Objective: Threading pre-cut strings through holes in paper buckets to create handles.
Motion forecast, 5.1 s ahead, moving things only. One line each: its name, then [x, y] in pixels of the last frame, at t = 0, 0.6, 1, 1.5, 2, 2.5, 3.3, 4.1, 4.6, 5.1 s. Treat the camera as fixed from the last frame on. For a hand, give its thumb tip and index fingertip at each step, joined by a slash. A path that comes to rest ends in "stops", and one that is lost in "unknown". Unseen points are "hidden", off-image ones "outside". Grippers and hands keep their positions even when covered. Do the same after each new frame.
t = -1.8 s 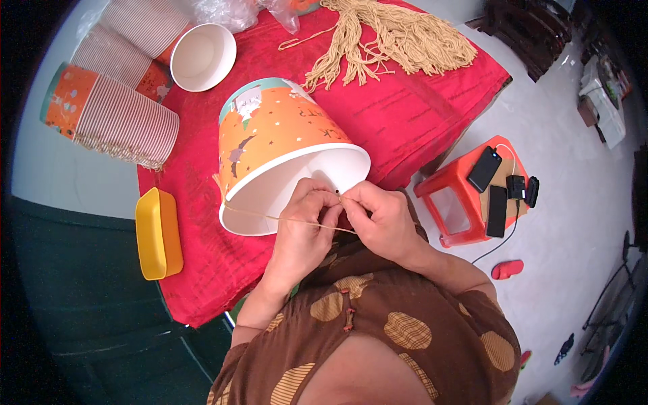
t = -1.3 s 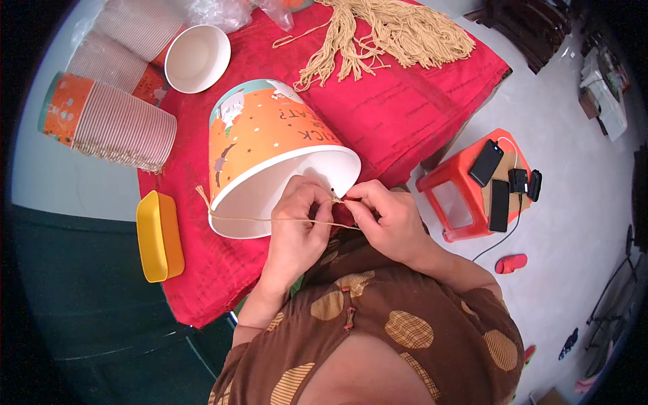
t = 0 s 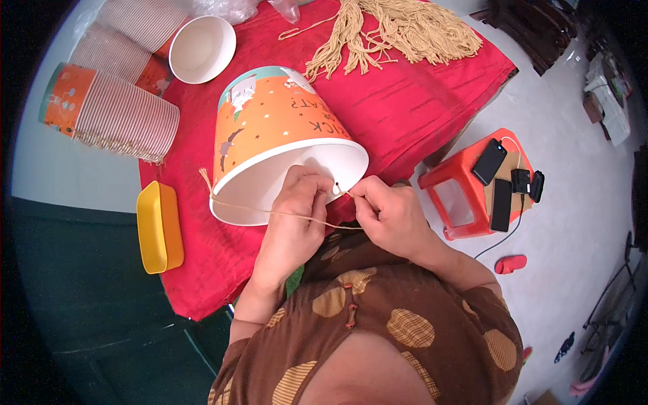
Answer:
orange Halloween paper bucket: [281, 143] [283, 142] [280, 143] [280, 144] [280, 143] [281, 142] [284, 142] [270, 129] [258, 111] [259, 111]
tan string handle: [286, 214] [287, 216] [286, 217] [287, 218] [288, 216] [289, 217] [290, 214] [260, 214] [236, 179] [236, 179]
left hand: [322, 196]/[327, 186] [332, 200]/[330, 194] [337, 202]/[332, 199] [335, 205]/[331, 202] [330, 204]/[329, 200] [328, 200]/[324, 202] [328, 197]/[323, 199] [318, 197]/[309, 185] [267, 214]/[263, 223] [275, 186]/[262, 195]
right hand: [357, 200]/[358, 193] [356, 201]/[356, 194] [355, 201]/[356, 194] [355, 200]/[359, 196] [357, 199]/[360, 195] [357, 200]/[360, 196] [358, 201]/[361, 195] [339, 156]/[352, 168] [325, 125]/[332, 139] [330, 117]/[331, 91]

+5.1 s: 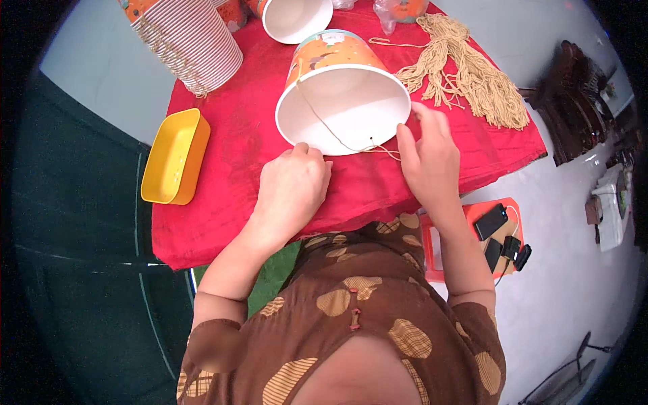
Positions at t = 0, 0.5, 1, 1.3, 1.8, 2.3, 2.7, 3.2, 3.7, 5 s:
orange Halloween paper bucket: [341, 93] [333, 94] [333, 94] [333, 94] [333, 94] [333, 94] [333, 94] [314, 70] [291, 75] [296, 47]
tan string handle: [337, 139] [337, 139] [337, 139] [337, 139] [337, 139] [337, 139] [337, 139] [337, 139] [337, 139] [338, 41]
left hand: [326, 165]/[309, 169] [335, 181]/[318, 180] [335, 200]/[316, 196] [347, 218]/[330, 211] [345, 233]/[330, 225] [323, 232]/[314, 222] [263, 161]/[247, 143] [292, 126]/[255, 49] [308, 134]/[290, 39] [291, 97]/[286, 90]
right hand: [405, 128]/[413, 108] [299, 280]/[274, 273] [322, 266]/[306, 257] [312, 282]/[304, 277] [319, 279]/[309, 273] [335, 239]/[343, 231] [395, 134]/[407, 138] [364, 69]/[366, 83] [323, 42]/[325, 51] [307, 101]/[316, 96]

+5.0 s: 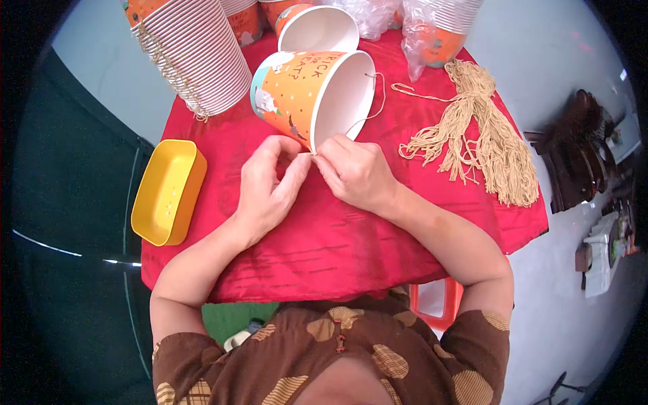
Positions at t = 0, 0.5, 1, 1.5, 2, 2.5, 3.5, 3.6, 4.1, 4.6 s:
orange Halloween paper bucket: [312, 97] [308, 99] [312, 102] [315, 104] [315, 103] [312, 99] [296, 103] [294, 104] [280, 113] [296, 117]
tan string handle: [367, 118] [362, 117] [312, 165] [358, 144] [361, 137] [365, 111] [344, 117] [344, 117] [339, 116] [354, 104]
left hand: [299, 155]/[294, 146] [301, 164]/[301, 167] [300, 175]/[297, 176] [298, 177]/[292, 179] [304, 177]/[302, 177] [302, 173]/[296, 178] [287, 163]/[281, 123] [285, 165]/[279, 129] [287, 157]/[264, 107] [292, 163]/[289, 125]
right hand: [315, 160]/[327, 156] [315, 166]/[322, 165] [324, 166]/[323, 160] [321, 174]/[322, 169] [321, 173]/[323, 166] [320, 164]/[328, 164] [321, 167]/[326, 155] [322, 170]/[324, 161] [336, 162]/[329, 149] [356, 150]/[345, 142]

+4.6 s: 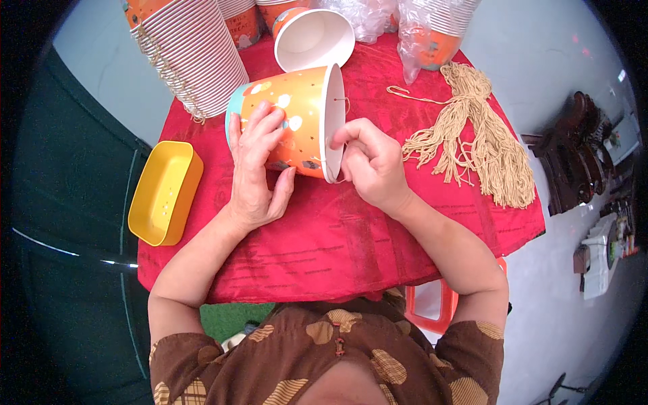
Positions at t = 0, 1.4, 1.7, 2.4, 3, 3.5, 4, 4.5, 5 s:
orange Halloween paper bucket: [291, 118] [305, 114] [303, 111] [315, 114] [317, 113] [317, 115] [328, 116] [334, 113] [323, 115]
tan string handle: [347, 105] [324, 153] [321, 156] [300, 183] [316, 167] [313, 174] [314, 180] [328, 179] [385, 126]
left hand: [287, 164]/[283, 126] [292, 173]/[293, 167] [293, 175]/[295, 167] [312, 185]/[284, 184] [305, 176]/[300, 179] [298, 183]/[297, 188] [288, 182]/[288, 178] [273, 135]/[267, 111] [266, 130]/[264, 117]
right hand: [350, 152]/[339, 143] [329, 171]/[335, 163] [319, 168]/[324, 155] [312, 190]/[311, 182] [323, 169]/[321, 163] [322, 166]/[323, 166] [328, 169]/[325, 168] [342, 173]/[331, 165] [328, 185]/[333, 174]

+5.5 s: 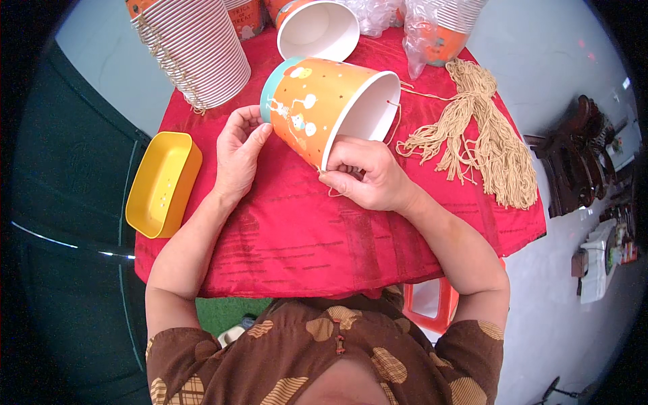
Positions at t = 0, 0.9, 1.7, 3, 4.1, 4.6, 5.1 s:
orange Halloween paper bucket: [328, 108] [307, 93] [299, 94] [306, 125] [292, 106] [298, 105] [301, 103]
tan string handle: [396, 124] [366, 100] [358, 102] [326, 182] [355, 105] [361, 106] [364, 106]
right hand: [323, 178]/[333, 175] [338, 151]/[349, 153] [337, 158]/[344, 159] [374, 105]/[377, 111] [321, 174]/[331, 148] [325, 165]/[337, 165] [326, 166]/[340, 170]

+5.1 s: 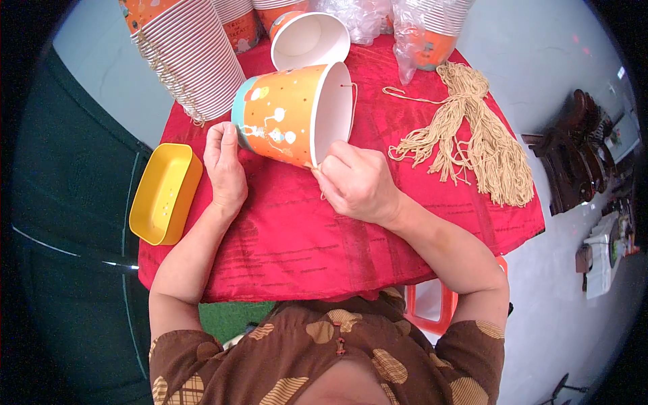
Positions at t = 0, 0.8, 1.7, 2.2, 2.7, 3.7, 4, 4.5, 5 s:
orange Halloween paper bucket: [295, 113] [310, 107] [294, 122] [301, 125] [301, 124] [287, 119] [284, 118] [277, 107] [121, 69]
tan string handle: [353, 113] [371, 119] [368, 120] [353, 159] [348, 164] [351, 126] [349, 127] [313, 191] [313, 191]
left hand: [227, 124]/[236, 127] [237, 113]/[248, 138] [244, 123]/[287, 125] [245, 123]/[289, 125] [245, 123]/[292, 124] [234, 126]/[284, 120] [235, 129]/[285, 123] [241, 119]/[270, 115] [98, 104]/[101, 96]
right hand: [320, 173]/[333, 176] [323, 166]/[336, 168] [316, 169]/[328, 155] [372, 106]/[379, 99] [376, 106]/[381, 104] [302, 192]/[305, 180] [305, 190]/[315, 191] [322, 163]/[325, 153] [340, 146]/[338, 147]

